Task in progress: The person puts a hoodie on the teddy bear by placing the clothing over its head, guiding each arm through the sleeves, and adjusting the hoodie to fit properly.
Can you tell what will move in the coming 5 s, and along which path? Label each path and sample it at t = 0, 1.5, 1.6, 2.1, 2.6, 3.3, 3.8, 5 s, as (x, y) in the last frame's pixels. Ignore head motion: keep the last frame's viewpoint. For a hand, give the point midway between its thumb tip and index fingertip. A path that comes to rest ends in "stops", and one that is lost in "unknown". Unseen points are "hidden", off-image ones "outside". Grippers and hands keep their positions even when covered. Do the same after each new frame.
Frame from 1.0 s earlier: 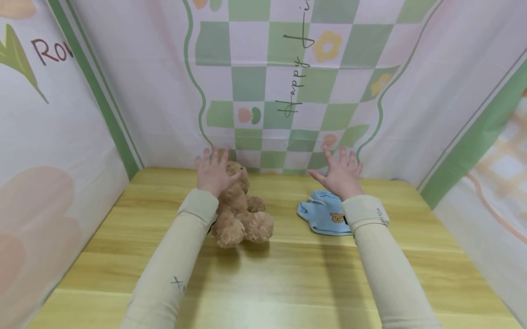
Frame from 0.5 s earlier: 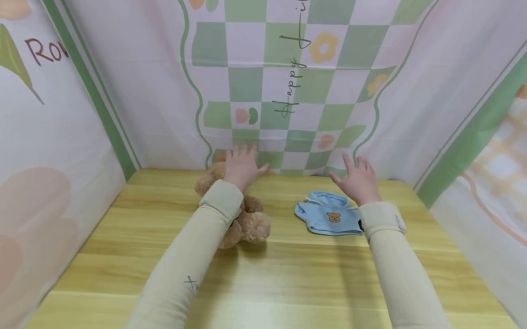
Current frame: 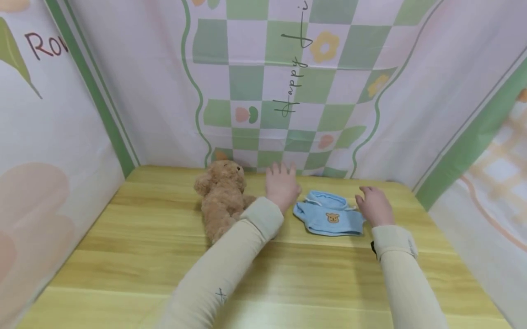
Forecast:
small light blue hoodie: (330, 215) (330, 221) (330, 223) (327, 227) (324, 213) (320, 184) (286, 171) (230, 186)
left hand: (307, 175) (322, 219) (323, 220) (318, 217) (310, 205) (311, 168) (274, 153) (217, 177)
right hand: (369, 192) (354, 217) (353, 217) (350, 220) (353, 204) (351, 176) (317, 164) (263, 193)

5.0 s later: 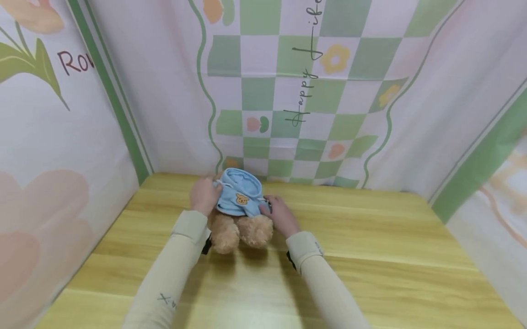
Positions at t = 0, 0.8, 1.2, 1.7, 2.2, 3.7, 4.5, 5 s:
brown teddy bear: (239, 221) (237, 223) (242, 223) (260, 224) (279, 225) (299, 230) (297, 224) (297, 223)
small light blue hoodie: (241, 194) (241, 196) (246, 195) (262, 196) (279, 198) (300, 202) (297, 196) (295, 195)
left hand: (228, 184) (230, 187) (235, 189) (249, 193) (266, 197) (286, 198) (283, 183) (280, 185)
right hand: (273, 201) (273, 206) (277, 208) (293, 205) (313, 206) (339, 211) (331, 189) (331, 190)

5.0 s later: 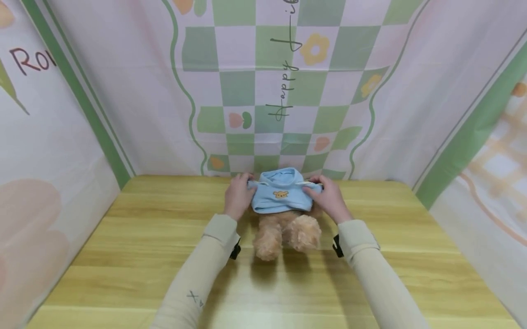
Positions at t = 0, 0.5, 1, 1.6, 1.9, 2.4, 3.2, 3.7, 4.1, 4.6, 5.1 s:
brown teddy bear: (284, 220) (289, 221) (285, 220) (287, 217) (291, 219) (300, 224) (293, 220) (283, 223) (278, 230) (275, 232) (270, 232)
small light blue hoodie: (282, 192) (287, 193) (284, 190) (288, 173) (290, 162) (300, 166) (291, 177) (283, 176) (282, 173) (280, 173) (275, 176)
left hand: (266, 182) (281, 200) (273, 196) (276, 171) (285, 161) (297, 165) (286, 178) (278, 178) stops
right hand: (318, 185) (314, 198) (320, 196) (317, 168) (320, 156) (327, 165) (320, 176) (311, 175) (311, 173) (307, 174) (303, 179)

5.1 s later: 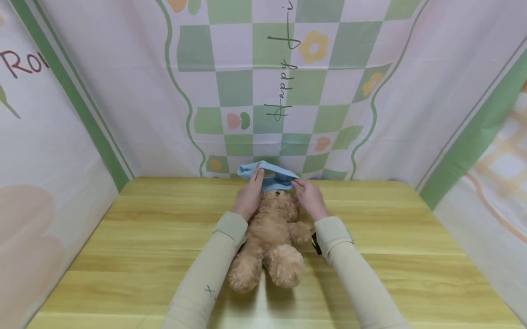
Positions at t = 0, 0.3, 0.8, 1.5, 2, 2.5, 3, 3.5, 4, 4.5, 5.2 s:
brown teddy bear: (270, 235) (268, 234) (267, 234) (265, 233) (263, 234) (261, 234) (257, 234) (260, 234) stops
small light blue hoodie: (274, 177) (272, 178) (269, 180) (268, 181) (268, 184) (265, 185) (264, 185) (265, 184) (269, 185) (271, 186) (270, 191)
left hand: (273, 178) (267, 180) (265, 181) (265, 184) (265, 187) (262, 198) (267, 195) (272, 198) (276, 202) (276, 198) (270, 204)
right hand: (304, 181) (302, 185) (300, 189) (300, 192) (301, 197) (303, 200) (296, 205) stops

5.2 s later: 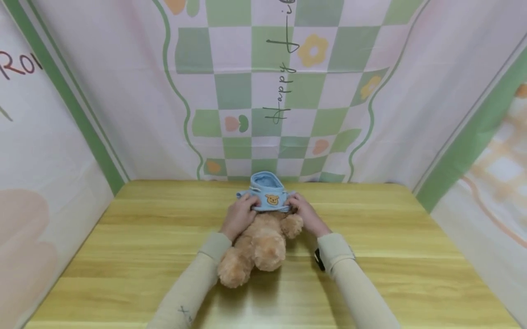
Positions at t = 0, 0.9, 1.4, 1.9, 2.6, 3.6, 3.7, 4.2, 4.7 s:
left hand: (269, 208) (273, 214) (277, 211) (272, 207) (263, 209) (268, 221) (267, 223) (272, 214) (267, 218)
right hand: (298, 209) (297, 205) (294, 205) (291, 203) (281, 215) (288, 214) (292, 211) (299, 204) (300, 212)

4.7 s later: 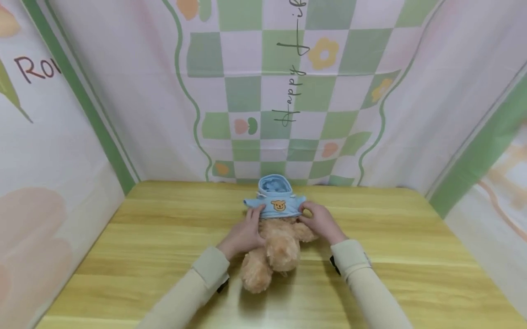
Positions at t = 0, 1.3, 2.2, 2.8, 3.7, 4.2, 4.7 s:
brown teddy bear: (276, 238) (274, 236) (273, 239) (270, 237) (279, 233) (300, 231) (294, 237)
small light blue hoodie: (276, 200) (276, 204) (276, 204) (272, 201) (276, 192) (279, 187) (274, 191)
left hand: (276, 221) (277, 224) (279, 223) (281, 223) (287, 211) (299, 210) (289, 212)
right hand: (309, 216) (305, 218) (308, 229) (308, 225) (310, 204) (316, 193) (308, 202)

